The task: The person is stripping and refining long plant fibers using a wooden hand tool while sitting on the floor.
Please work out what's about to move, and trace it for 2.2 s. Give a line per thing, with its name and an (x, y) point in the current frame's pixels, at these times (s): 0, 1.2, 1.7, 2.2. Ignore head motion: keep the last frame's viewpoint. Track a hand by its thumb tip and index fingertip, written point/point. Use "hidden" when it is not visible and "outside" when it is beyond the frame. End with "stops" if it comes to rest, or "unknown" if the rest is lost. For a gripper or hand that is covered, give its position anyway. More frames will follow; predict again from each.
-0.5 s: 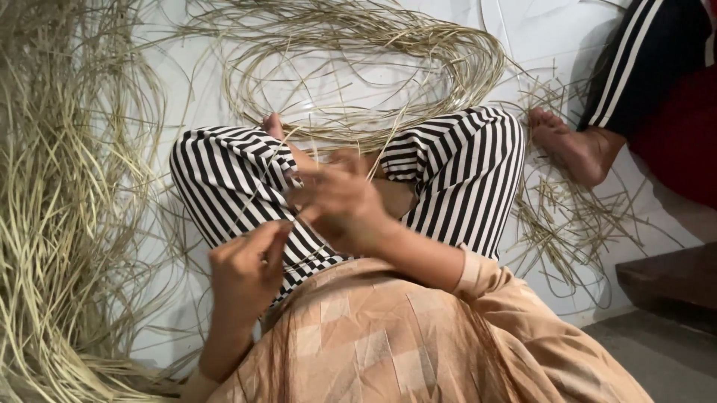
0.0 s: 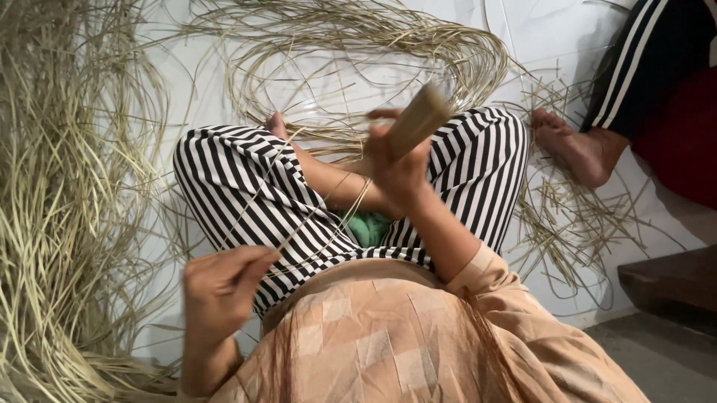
flat wooden hand tool: (408, 128) (332, 165) (439, 97) (486, 96)
long thin plant fiber strand: (319, 208) (326, 208) (350, 226) (378, 195)
left hand: (270, 258)/(275, 262) (323, 199)/(332, 205) (147, 269)/(145, 255) (336, 203)/(340, 196)
right hand: (373, 129)/(379, 116) (324, 162)/(338, 180) (419, 97)/(412, 118) (457, 91)/(436, 102)

